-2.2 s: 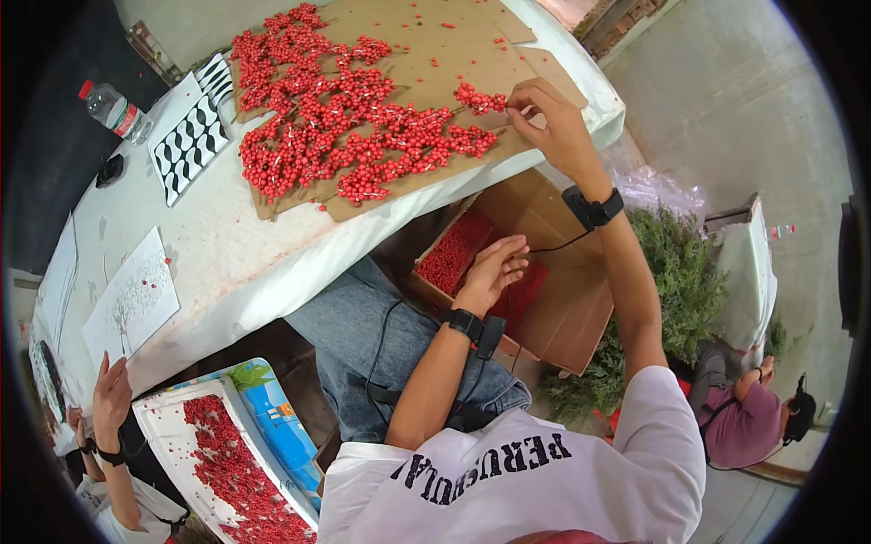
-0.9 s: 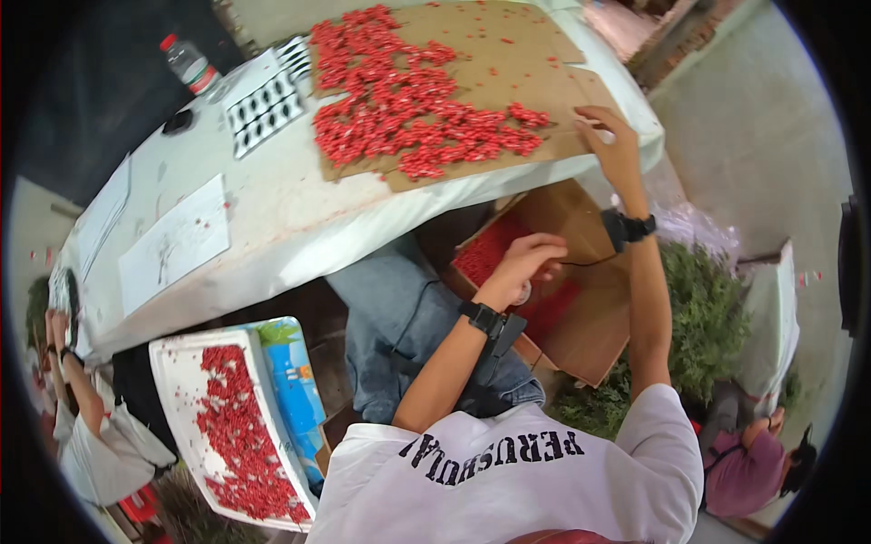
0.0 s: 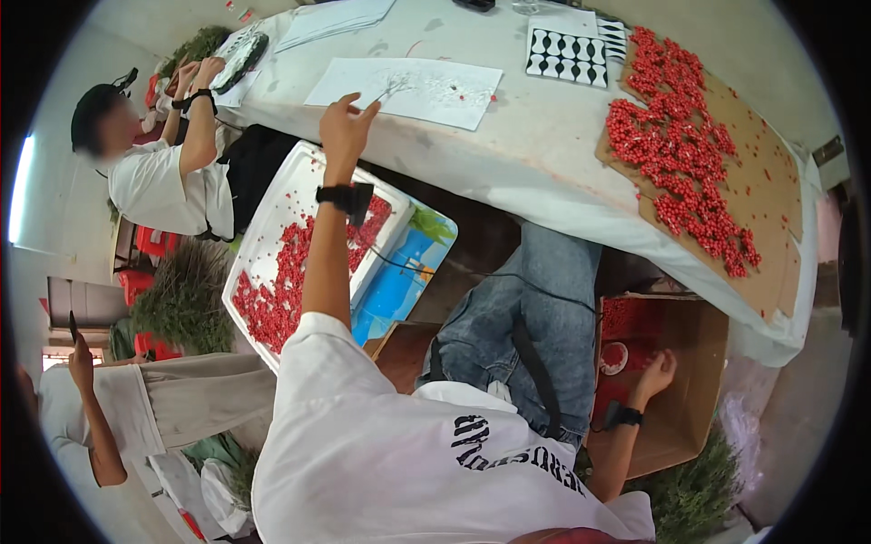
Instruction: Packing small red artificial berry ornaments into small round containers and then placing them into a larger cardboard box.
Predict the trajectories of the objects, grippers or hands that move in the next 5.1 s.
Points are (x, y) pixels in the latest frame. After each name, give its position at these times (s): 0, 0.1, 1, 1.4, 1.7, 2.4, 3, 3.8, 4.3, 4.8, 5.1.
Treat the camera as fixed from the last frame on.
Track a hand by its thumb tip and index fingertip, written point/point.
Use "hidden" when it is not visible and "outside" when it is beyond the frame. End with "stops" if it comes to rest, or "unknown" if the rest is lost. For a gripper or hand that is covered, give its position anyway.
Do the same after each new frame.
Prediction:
small branched sprig: (396, 86) (413, 84) (635, 273) (673, 308) (664, 299) (676, 323) (653, 317) (644, 314) stops
small round plastic container: (614, 358) (614, 358) (614, 346) (655, 311) (613, 310) (676, 353) (690, 341) (631, 348) (600, 359) (657, 348) (670, 335)
left hand: (366, 104)/(354, 101) (395, 98)/(385, 93) (592, 283)/(593, 282) (635, 328)/(634, 324) (632, 317)/(630, 312) (657, 330)/(655, 331) (641, 322)/(639, 323) (624, 315)/(621, 316) (629, 321)/(630, 322) (626, 314)/(624, 313) (627, 317)/(623, 317)
right hand: (662, 351)/(667, 348) (643, 361)/(646, 358) (621, 349)/(630, 348) (646, 319)/(667, 314) (609, 319)/(625, 306) (668, 367)/(680, 358) (679, 351)/(706, 355) (633, 361)/(638, 348) (601, 365)/(605, 350) (656, 362)/(667, 354) (666, 345)/(685, 344)

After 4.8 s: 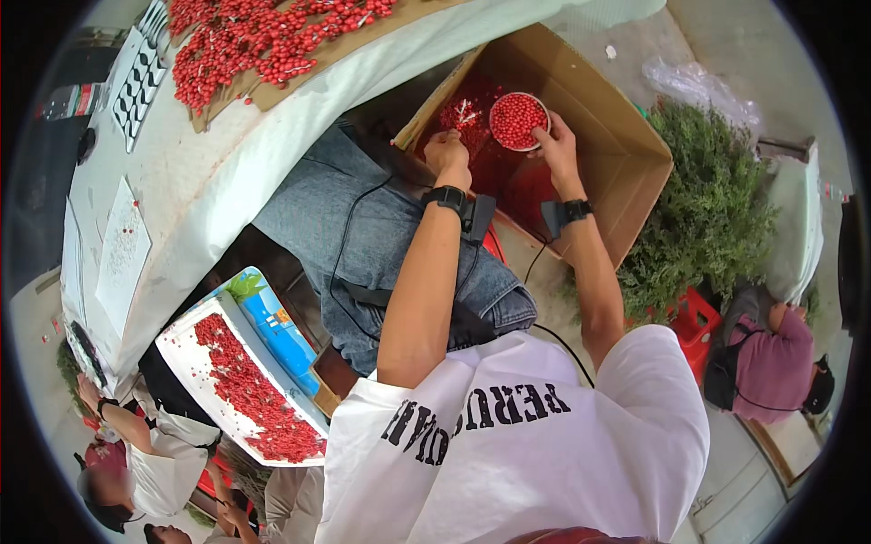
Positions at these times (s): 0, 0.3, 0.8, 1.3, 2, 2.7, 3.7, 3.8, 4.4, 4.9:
small round plastic container: (519, 121) (509, 104) (522, 87) (482, 98) (501, 129) (512, 100) (497, 171) (491, 174) (516, 112) (512, 106)
left hand: (456, 131)/(455, 132) (459, 134)/(458, 136) (454, 131)/(455, 134) (455, 142)/(461, 150) (451, 135)/(462, 142) (454, 133)/(457, 146) (458, 140)/(465, 140) stops
right hand: (533, 132)/(536, 113) (519, 115)/(537, 93) (520, 100)/(544, 82) (480, 111)/(492, 88) (506, 141)/(510, 128) (518, 112)/(548, 88) (499, 170)/(490, 160) (500, 173)/(493, 163) (525, 120)/(540, 96) (522, 116)/(537, 83)

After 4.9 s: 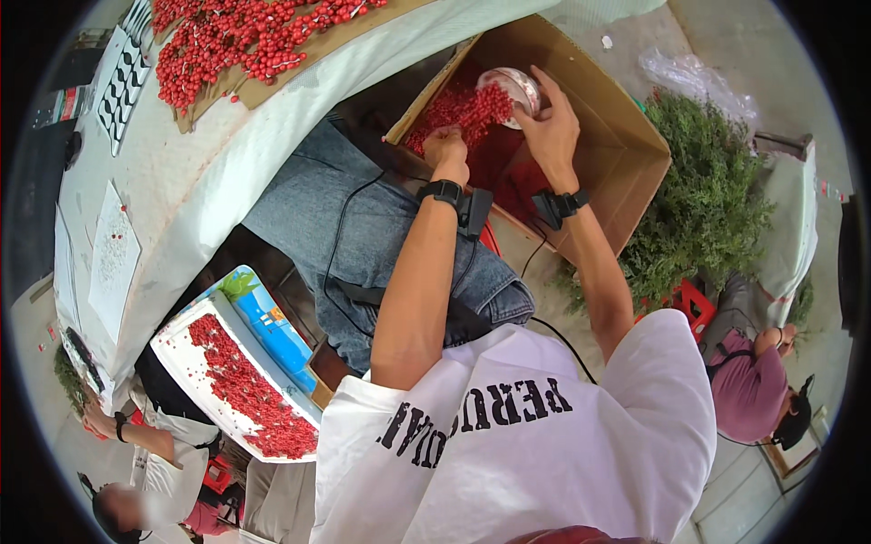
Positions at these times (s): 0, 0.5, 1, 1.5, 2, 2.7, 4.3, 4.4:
small branched sprig: (472, 112) (465, 104) (471, 103) (475, 108) (490, 107) (479, 93) (593, 60) (604, 55)
small round plastic container: (509, 98) (494, 126) (486, 143) (512, 139) (532, 98) (484, 165) hidden hidden
left hand: (459, 131)/(458, 129) (466, 132)/(459, 129) (465, 131)/(460, 127) (466, 130)/(460, 124) (472, 122)/(464, 118) (471, 118)/(466, 116) (518, 99)/(531, 111) (517, 100)/(529, 113)
right hand: (519, 108)/(534, 74) (510, 147)/(519, 133) (486, 143)/(492, 135) (522, 142)/(520, 140) (535, 106)/(565, 93) (488, 156)/(495, 149) (568, 96)/(561, 89) (584, 88)/(578, 80)

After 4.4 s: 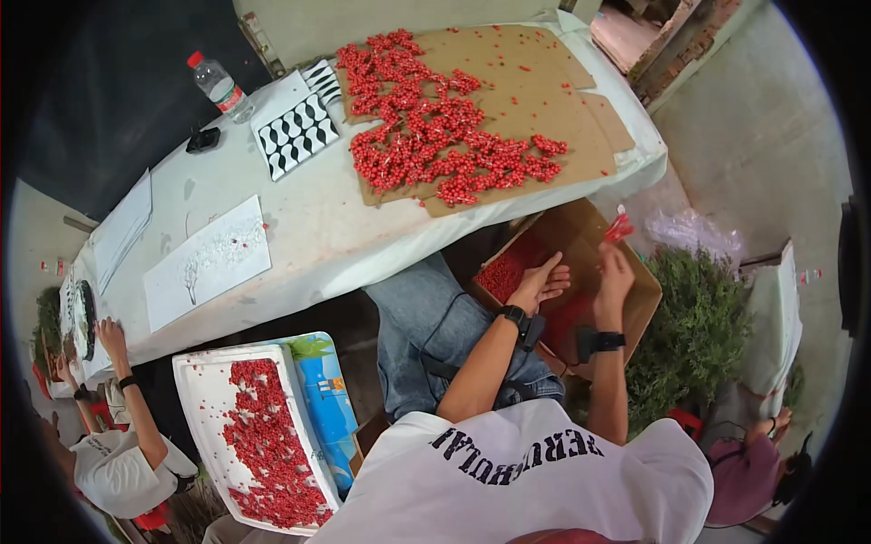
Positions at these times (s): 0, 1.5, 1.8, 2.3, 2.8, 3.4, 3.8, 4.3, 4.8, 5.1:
small branched sprig: (618, 227) (476, 99) (453, 95) (453, 95) hidden hidden hidden hidden hidden hidden
small branched sprig: (191, 276) (191, 276) (191, 276) (191, 276) (183, 271) (315, 261) (497, 261) (511, 267) (555, 254) (538, 249)
small round plastic container: hidden hidden hidden (520, 303) (520, 303) (521, 309) (542, 246) (512, 267) (542, 260) (586, 263)
left hand: (559, 258)/(565, 268) (532, 273)/(541, 275) (549, 264)/(550, 266) (318, 300)/(317, 294) (184, 295)/(176, 298) (314, 296)/(315, 288) (481, 287)/(477, 281) (503, 294)/(498, 290) (553, 276)/(555, 275) (537, 264)/(536, 264)
right hand: (603, 249)/(600, 244) (514, 104)/(515, 100) (536, 95)/(530, 86) (581, 219)/(580, 211) (545, 294)/(547, 285) (524, 310)/(526, 299) (536, 261)/(545, 249) (503, 284)/(504, 265) (536, 277)/(531, 267) (579, 276)/(580, 264)

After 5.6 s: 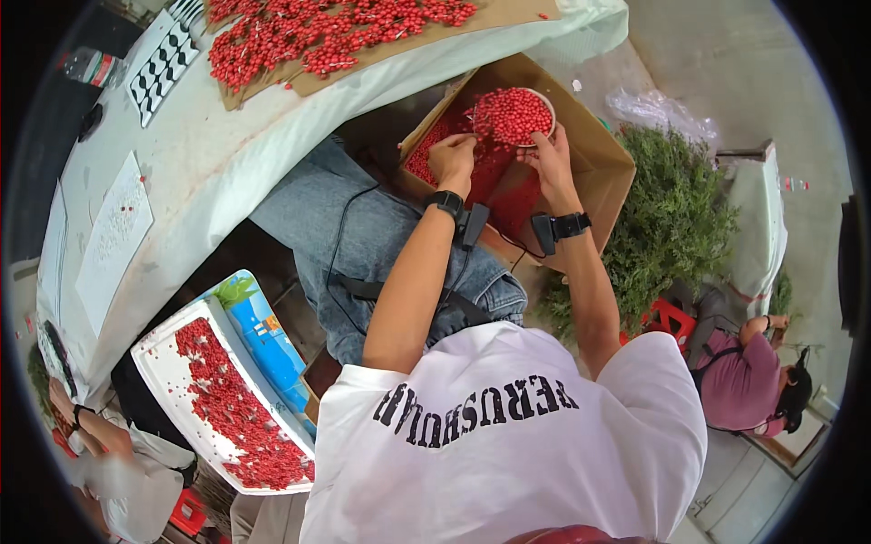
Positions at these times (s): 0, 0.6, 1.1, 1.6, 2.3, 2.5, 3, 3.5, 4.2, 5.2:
small branched sprig: (483, 121) (479, 114) (481, 118) (480, 125) (482, 123) (481, 120) (463, 127) (482, 121) (471, 124) (474, 125)
small round plastic container: (524, 117) (527, 114) (524, 119) (525, 114) (522, 113) (521, 108) (499, 105) (456, 141) hidden (517, 109)
left hand: (471, 142)/(473, 140) (479, 136)/(479, 137) (477, 133)/(478, 134) (475, 135)/(478, 139) (477, 138)/(483, 144) (473, 143)/(480, 149) (468, 154)/(474, 158) (484, 154)/(489, 159) (477, 146)/(483, 150) (471, 140)/(479, 147)
right hand: (535, 133)/(538, 121) (541, 129)/(547, 117) (543, 128)/(554, 119) (539, 126)/(551, 114) (532, 125)/(552, 112) (528, 125)/(549, 108) (506, 122)/(529, 111) (460, 170)/(458, 154) (494, 169)/(482, 153) (527, 116)/(537, 94)

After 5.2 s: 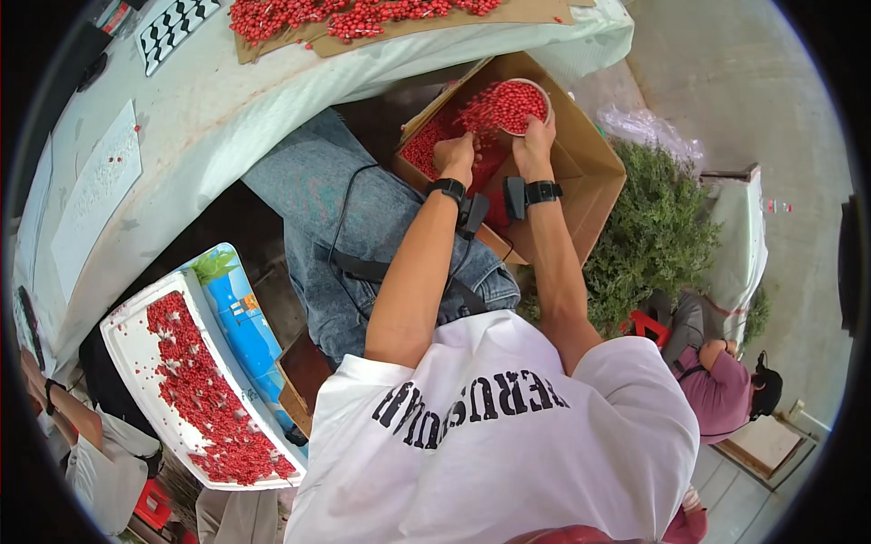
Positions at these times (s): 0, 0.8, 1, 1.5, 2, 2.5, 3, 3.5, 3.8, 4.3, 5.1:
small branched sprig: (476, 117) (483, 115) (485, 119) (481, 121) (482, 119) (489, 122) (472, 123) (488, 110) (494, 108) (497, 113) (566, 20)
small round plastic container: (520, 106) (523, 100) (524, 97) (528, 100) (523, 99) (533, 104) (461, 191) (478, 177) stops
left hand: (468, 134)/(476, 141) (473, 135)/(477, 141) (476, 138)/(478, 144) (474, 137)/(476, 141) (475, 139)/(478, 140) (476, 142)/(479, 139) (481, 140)/(479, 140) (486, 133)/(484, 131) (492, 132)/(490, 129) (492, 134)/(490, 131) (472, 138)/(472, 143)
right hand: (526, 116)/(538, 96) (532, 104)/(542, 86) (532, 102)/(544, 84) (529, 101)/(541, 83) (529, 97)/(541, 80) (533, 107)/(546, 88) (465, 177)/(460, 173) (498, 153)/(500, 149) (503, 141)/(510, 136) (499, 143)/(504, 141) (590, 57)/(596, 50)

